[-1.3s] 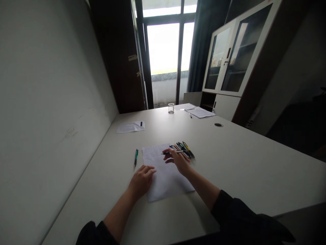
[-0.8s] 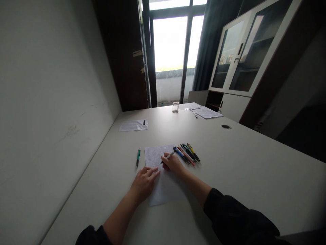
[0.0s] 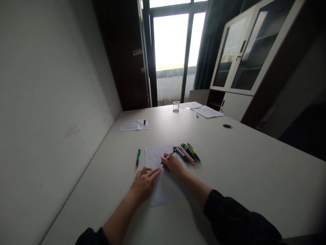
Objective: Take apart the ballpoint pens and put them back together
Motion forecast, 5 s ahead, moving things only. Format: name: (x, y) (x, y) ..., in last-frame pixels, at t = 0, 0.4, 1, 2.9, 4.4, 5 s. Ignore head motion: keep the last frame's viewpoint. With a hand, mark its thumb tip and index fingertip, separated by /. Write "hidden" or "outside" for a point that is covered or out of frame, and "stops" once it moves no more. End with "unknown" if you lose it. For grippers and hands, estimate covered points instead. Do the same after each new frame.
white ballpoint pen with dark grip: (168, 157) (168, 157) (168, 157) (188, 142) (186, 151) (185, 153)
left hand: (153, 180)/(161, 171) (153, 180)/(161, 171) (153, 180)/(161, 171) (153, 179)/(160, 174) (141, 164)/(144, 160) (138, 161)/(136, 162)
right hand: (162, 158)/(164, 163) (162, 159)/(165, 163) (162, 159)/(165, 163) (180, 145)/(183, 144) (187, 152)/(189, 148) (186, 153)/(189, 154)

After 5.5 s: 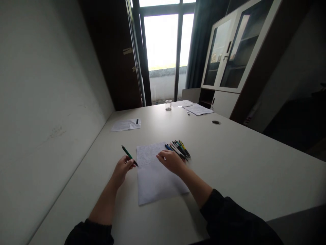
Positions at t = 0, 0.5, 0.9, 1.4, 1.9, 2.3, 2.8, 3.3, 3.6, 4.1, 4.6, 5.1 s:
green ballpoint pen barrel: (129, 156) (137, 160) (134, 158) (127, 156) (127, 156) (127, 157) (129, 158) (133, 159) (136, 159) stops
silver pen tip cone: hidden hidden hidden (139, 163) (138, 163) (140, 163) (141, 165) (145, 167) hidden hidden hidden (149, 164)
black pen grip sleeve: (135, 163) (146, 162) (141, 162) (134, 160) (134, 160) (135, 161) (137, 162) (141, 163) (144, 163) stops
left hand: (134, 160)/(134, 161) (140, 161)/(139, 157) (132, 157)/(125, 149) (125, 155)/(116, 148) (124, 155)/(115, 149) (126, 156)/(117, 149) (128, 156)/(120, 149) (132, 157)/(124, 149) (136, 159)/(127, 150) (137, 160)/(130, 150) (139, 160)/(134, 153) (142, 163)/(140, 161)
right hand: (158, 156)/(159, 159) (149, 166)/(150, 167) (148, 167)/(147, 166) (150, 164)/(149, 166) (149, 166)/(149, 167) (150, 165)/(149, 166) (150, 163)/(148, 164) (149, 164)/(148, 165) (148, 166)/(149, 169) (150, 165)/(151, 168) (150, 165)/(151, 165) (150, 164)/(152, 168)

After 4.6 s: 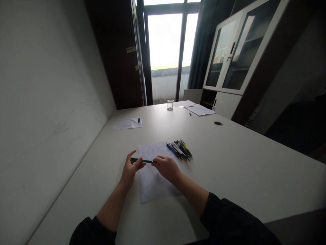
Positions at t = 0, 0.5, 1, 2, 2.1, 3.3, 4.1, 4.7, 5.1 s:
green ballpoint pen barrel: (141, 161) (139, 160) (139, 160) (138, 160) (138, 160) (139, 160) (135, 158) (129, 157) (129, 157)
black pen grip sleeve: (149, 162) (148, 162) (148, 162) (148, 162) (148, 162) (148, 161) (144, 160) (138, 157) (138, 158)
left hand: (141, 158)/(137, 151) (145, 161)/(143, 159) (145, 161)/(143, 160) (145, 161)/(143, 160) (145, 161)/(143, 160) (144, 161)/(142, 159) (140, 158)/(137, 154) (135, 156)/(131, 153) (135, 156)/(132, 153)

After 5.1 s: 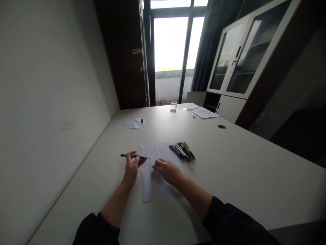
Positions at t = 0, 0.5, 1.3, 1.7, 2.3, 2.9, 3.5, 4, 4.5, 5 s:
small pen spring: hidden hidden (153, 161) (155, 161) (158, 169) hidden hidden (158, 169) stops
thin ink refill: (148, 158) (148, 158) (151, 161) (150, 160) (147, 158) (150, 161) (153, 164) (154, 164) (161, 162) (163, 167)
right hand: (158, 170)/(154, 170) (154, 169)/(154, 169) (156, 162)/(156, 163) (158, 161)/(158, 162) (160, 169)/(161, 170) (157, 166)/(158, 164) (158, 166)/(158, 168) (162, 167)/(162, 170) (167, 166)/(168, 169) (167, 174)/(169, 176)

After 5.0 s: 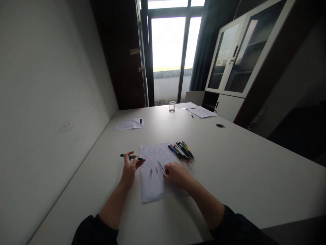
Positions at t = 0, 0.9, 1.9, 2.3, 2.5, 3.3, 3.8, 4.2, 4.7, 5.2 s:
green ballpoint pen barrel: (132, 157) (142, 156) (160, 157) (162, 157) (162, 158) (162, 157) (163, 157) (163, 157) (162, 157) (164, 159)
thin ink refill: (161, 167) (171, 173) stops
black pen grip sleeve: (141, 159) (150, 159) hidden hidden hidden hidden hidden hidden (168, 164) (169, 164)
left hand: (138, 157)/(134, 152) (148, 157)/(144, 151) (164, 165)/(166, 155) (162, 166)/(168, 156) (162, 167)/(169, 156) (162, 167)/(169, 154) (163, 167)/(171, 155) (164, 166)/(171, 155) (166, 163)/(169, 154) (166, 162)/(169, 151)
right hand: (166, 174)/(168, 176) (167, 165)/(168, 168) (174, 165)/(175, 166) (172, 169)/(171, 168) (172, 169)/(171, 168) (172, 169)/(171, 168) (172, 169)/(171, 168) (172, 169)/(171, 168) (168, 168)/(167, 167) (167, 168)/(166, 166)

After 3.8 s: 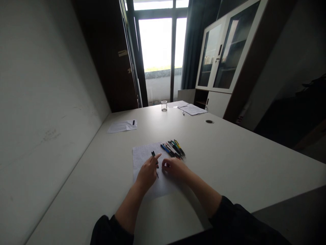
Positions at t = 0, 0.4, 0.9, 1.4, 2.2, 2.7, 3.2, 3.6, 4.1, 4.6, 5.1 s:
green ballpoint pen barrel: (154, 157) (153, 157) (153, 157) (155, 159) (153, 159) (148, 156) (143, 155) (142, 154) (142, 154) stops
left hand: (154, 167)/(161, 154) (156, 166)/(161, 154) (157, 163)/(159, 153) (156, 161)/(159, 150) (153, 159)/(149, 147) (148, 155)/(140, 145) (141, 153)/(134, 149) (140, 154)/(135, 150) (140, 153)/(135, 150) (138, 153)/(133, 150) (138, 152)/(132, 150)
right hand: (164, 167)/(163, 167) (164, 168)/(163, 167) (159, 167)/(159, 166) (159, 167)/(158, 166) (160, 167)/(158, 165) (161, 164)/(159, 163) (161, 164)/(160, 163) (161, 162)/(160, 163) (160, 163)/(161, 163) (161, 167)/(160, 164) (162, 158)/(162, 155)

